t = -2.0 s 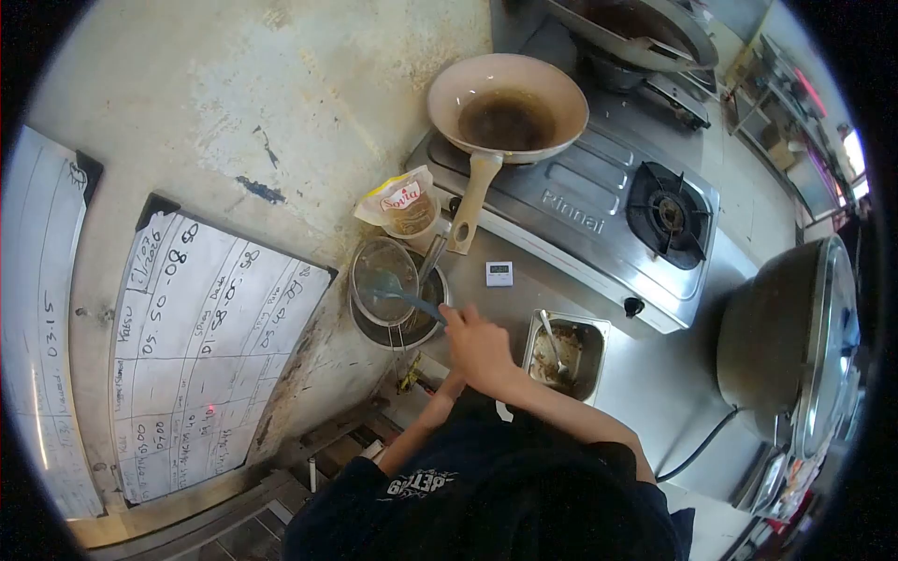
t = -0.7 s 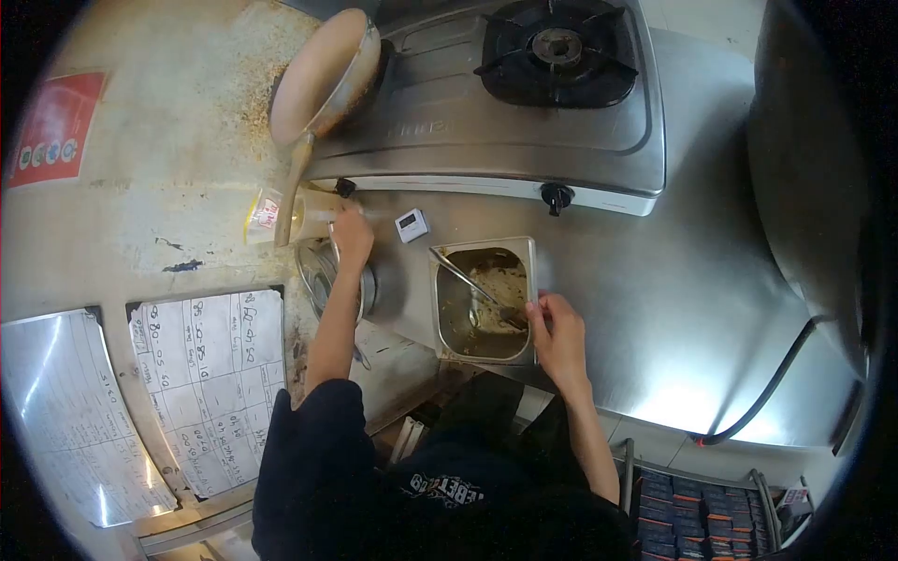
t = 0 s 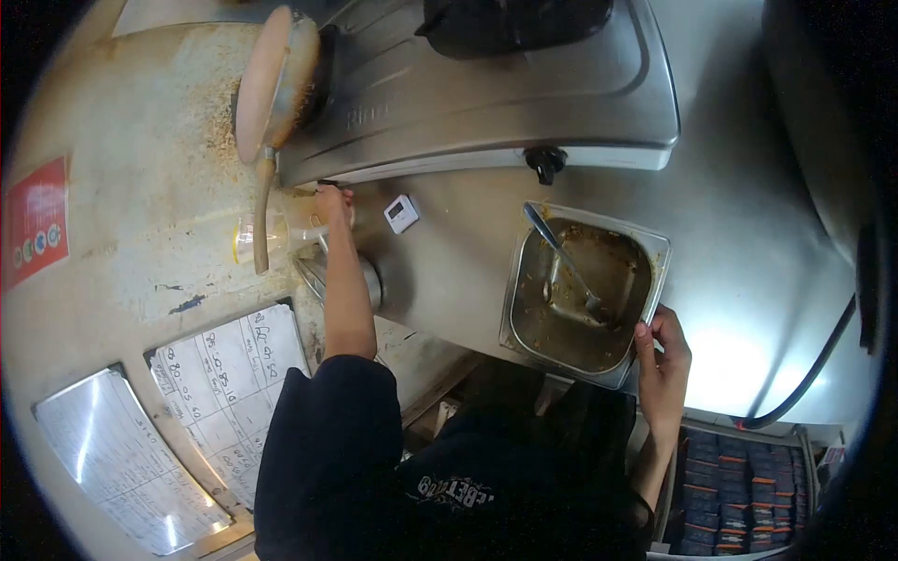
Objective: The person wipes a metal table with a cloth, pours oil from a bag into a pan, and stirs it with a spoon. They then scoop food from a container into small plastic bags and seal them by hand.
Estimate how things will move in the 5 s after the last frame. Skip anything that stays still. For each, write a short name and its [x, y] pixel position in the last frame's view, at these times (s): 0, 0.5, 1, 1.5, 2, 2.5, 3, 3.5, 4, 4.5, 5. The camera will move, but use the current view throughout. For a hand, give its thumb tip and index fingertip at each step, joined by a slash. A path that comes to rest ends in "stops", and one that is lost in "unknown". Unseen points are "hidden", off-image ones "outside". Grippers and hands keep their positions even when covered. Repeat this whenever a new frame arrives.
square steel container with food residue: [584, 296] [587, 296] [590, 300] [532, 275] [579, 287] stops
left hand: [324, 180]/[336, 186] [341, 188]/[343, 194] [265, 208]/[251, 205] [247, 180]/[227, 190] [671, 493]/[674, 492] unknown
right hand: [643, 325]/[645, 333] [646, 328]/[649, 334] [647, 332]/[647, 333] [590, 299]/[612, 272] [726, 507]/[728, 501] outside outside unknown

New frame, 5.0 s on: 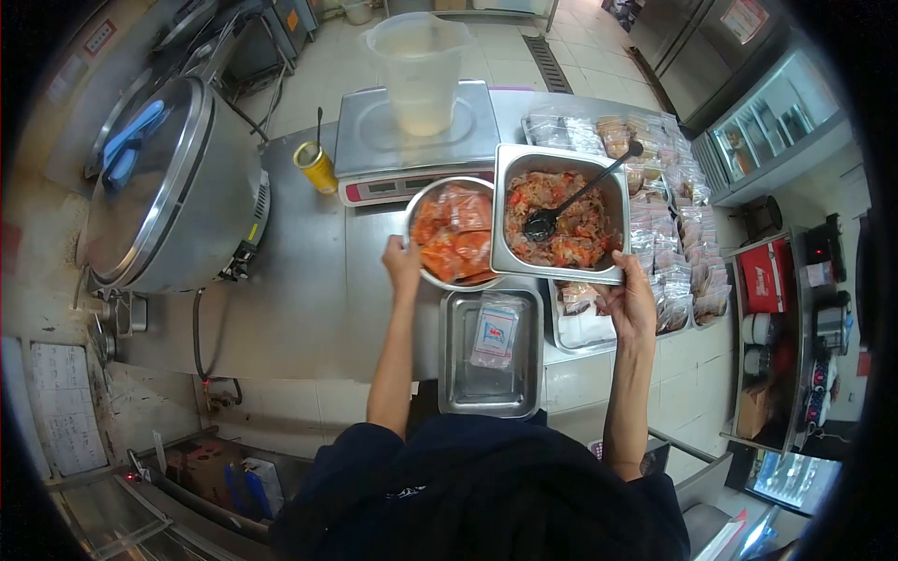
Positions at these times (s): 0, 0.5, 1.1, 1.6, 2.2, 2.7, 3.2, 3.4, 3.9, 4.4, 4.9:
square steel container of chili relish: [560, 216] [508, 248] [469, 324] [404, 356] [410, 337] stops
round steel bowl of orange sauce packets: [456, 234] [392, 238] stops
labelled pack of small plastic bags: [494, 334] [494, 334] [494, 334] [494, 334] [494, 334] [494, 334] [514, 285] [520, 294] [586, 287] [620, 330] [638, 337]
left hand: [411, 237]/[403, 245] [436, 328]/[425, 336] [367, 344]/[393, 339] [350, 370]/[351, 363] [351, 341]/[353, 333] [345, 342]/[351, 336] [381, 324]/[386, 318] [528, 284]/[526, 281] [555, 279]/[560, 292] [603, 310]/[588, 325] [612, 356]/[639, 302]
right hand: [619, 254]/[613, 254] [574, 270]/[568, 271] [520, 326]/[509, 328] [466, 387]/[465, 379] [515, 322]/[520, 313] [476, 225]/[480, 217] [525, 264]/[526, 252] [525, 254]/[525, 251] [563, 305]/[568, 299] [612, 326]/[614, 317] [617, 335]/[619, 330]

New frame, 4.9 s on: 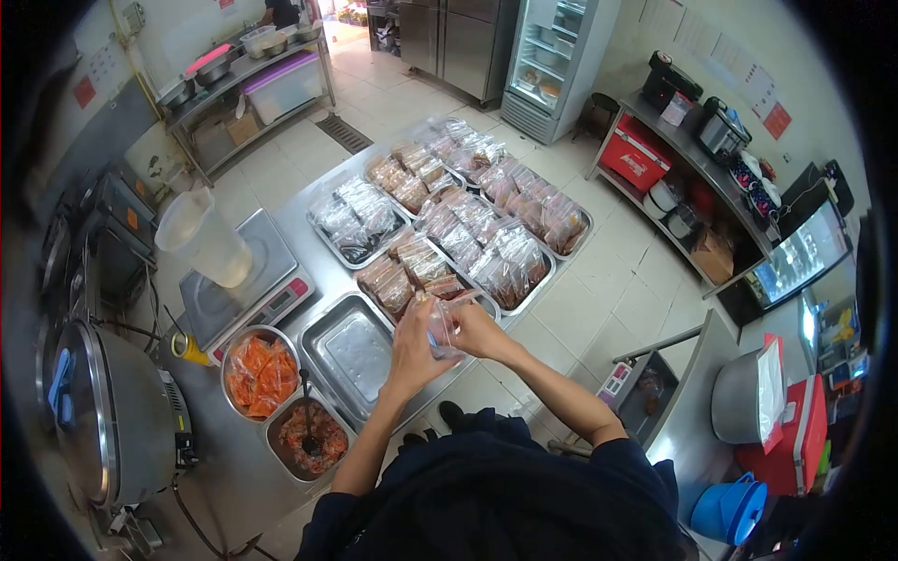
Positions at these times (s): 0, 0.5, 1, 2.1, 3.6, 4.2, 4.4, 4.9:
labelled pack of small plastic bags: [443, 328] [453, 292] [418, 292] [429, 303] [420, 302] stops
small clear plastic bag: hidden hidden hidden [380, 359] [356, 374] [349, 379] [340, 384] [340, 379]
left hand: [455, 354]/[430, 300] [457, 321]/[432, 273] [416, 283]/[423, 273] [374, 334]/[387, 343] [365, 363]/[368, 379] [351, 372]/[348, 378] [345, 378]/[348, 388] [341, 383]/[340, 385]
right hand: [443, 336]/[445, 330] [467, 286]/[464, 272] [435, 288]/[439, 281] [446, 269]/[445, 262] [378, 382]/[382, 374] [361, 378]/[373, 372] [357, 387]/[364, 376] [349, 387]/[363, 376]

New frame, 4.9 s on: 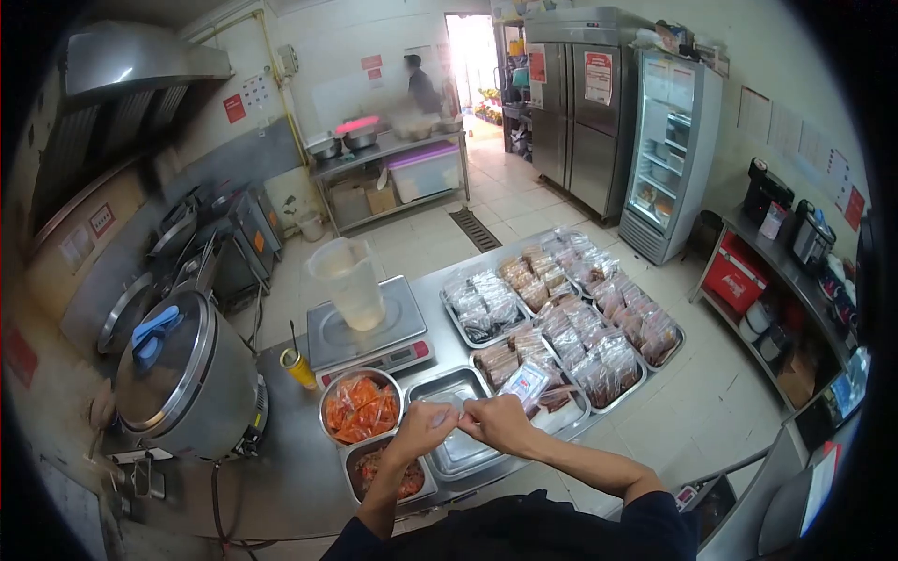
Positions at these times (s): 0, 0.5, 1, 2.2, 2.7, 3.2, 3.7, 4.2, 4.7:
small clear plastic bag: [452, 417] [451, 380] [421, 395] [443, 425] [371, 504] [355, 525] [366, 528] [367, 514] [369, 529]
left hand: [453, 418]/[450, 421] [452, 388]/[448, 390] [425, 388]/[417, 381] [425, 425]/[423, 437] [386, 504]/[361, 488] [364, 516]/[368, 515] [365, 527]/[364, 524] [380, 517]/[363, 502] [376, 534]/[389, 521]
right hand: [457, 425]/[471, 420] [474, 388]/[474, 375] [441, 406]/[437, 394] [450, 394]/[466, 390] [383, 484]/[392, 462] [367, 518]/[363, 509] [393, 547]/[382, 553] [366, 464]/[367, 474] [381, 525]/[372, 518]

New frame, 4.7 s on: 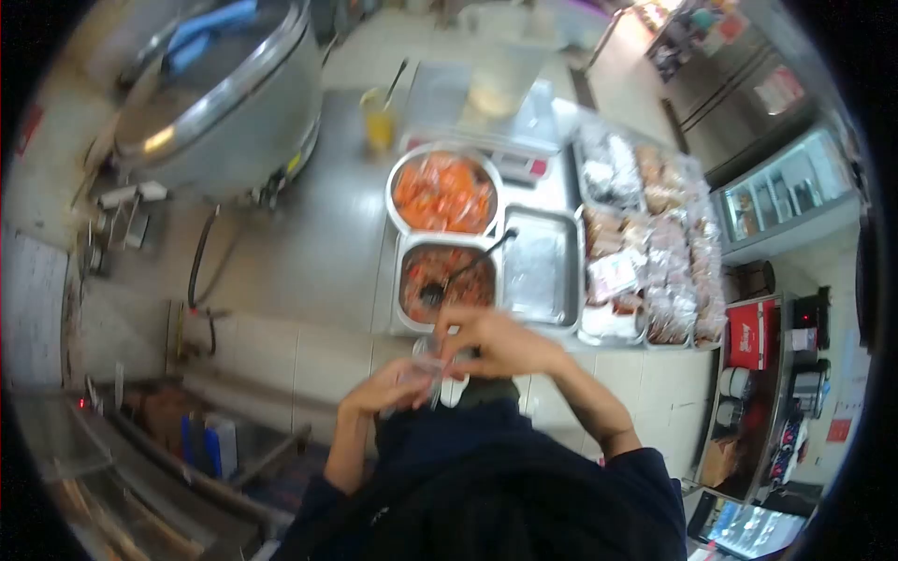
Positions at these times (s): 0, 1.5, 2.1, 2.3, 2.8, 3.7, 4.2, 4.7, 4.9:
small clear plastic bag: [428, 370] [426, 339] [367, 362] [370, 365] [391, 352] [384, 353] [387, 354] [378, 352] [383, 345]
long black spoon: [469, 265] [469, 265] [466, 280] [465, 293] [469, 315] [468, 298] [467, 282] [458, 295] [449, 309]
left hand: [431, 378]/[445, 361] [433, 346]/[431, 325] [372, 349]/[375, 338] [373, 350]/[379, 340] [388, 337]/[394, 330] [382, 337]/[392, 326] [395, 338]/[402, 329] [378, 333]/[387, 326] [381, 330]/[390, 322]
right hand: [459, 375]/[452, 361] [522, 268]/[529, 257] [485, 263]/[486, 260] [473, 300]/[472, 290] [481, 322]/[475, 313] [468, 300]/[468, 296] [480, 275]/[473, 280] [460, 300]/[457, 295] [447, 313]/[444, 309]

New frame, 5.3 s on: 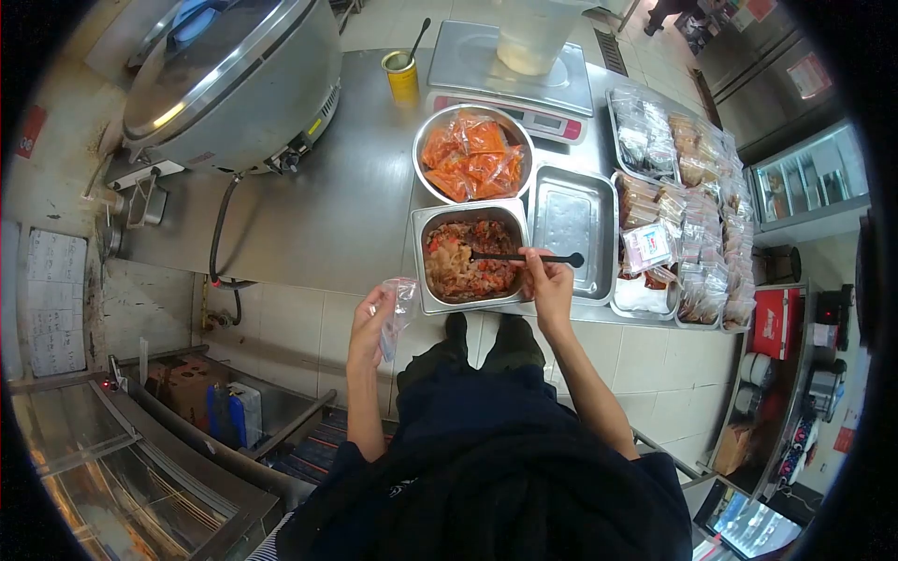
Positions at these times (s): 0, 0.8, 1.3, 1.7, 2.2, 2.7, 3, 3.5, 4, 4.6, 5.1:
small clear plastic bag: [396, 309] [439, 263] [448, 259] [457, 249] [470, 251] [477, 244] [476, 242] [463, 260] [473, 256] [467, 274] [462, 262]
long black spoon: [516, 258] [546, 212] [545, 211] [537, 250] [548, 263] [574, 292] [585, 289] [552, 222] stops
left hand: [393, 291]/[400, 282] [444, 252]/[439, 243] [457, 268]/[448, 251] [477, 265]/[472, 235] [480, 270]/[475, 238] [495, 265]/[490, 229] [484, 261]/[481, 234] [467, 259]/[470, 244] [455, 255]/[452, 257] [470, 260]/[468, 260] [450, 261]/[449, 261]
right hand: [531, 251]/[519, 257] [566, 195]/[551, 207] [544, 199]/[535, 206] [532, 261]/[528, 251] [556, 281]/[549, 265] [579, 333]/[586, 309] [589, 323]/[599, 304] [508, 266]/[515, 281] [511, 259]/[501, 269] [498, 273]/[501, 260] [497, 270]/[511, 257]

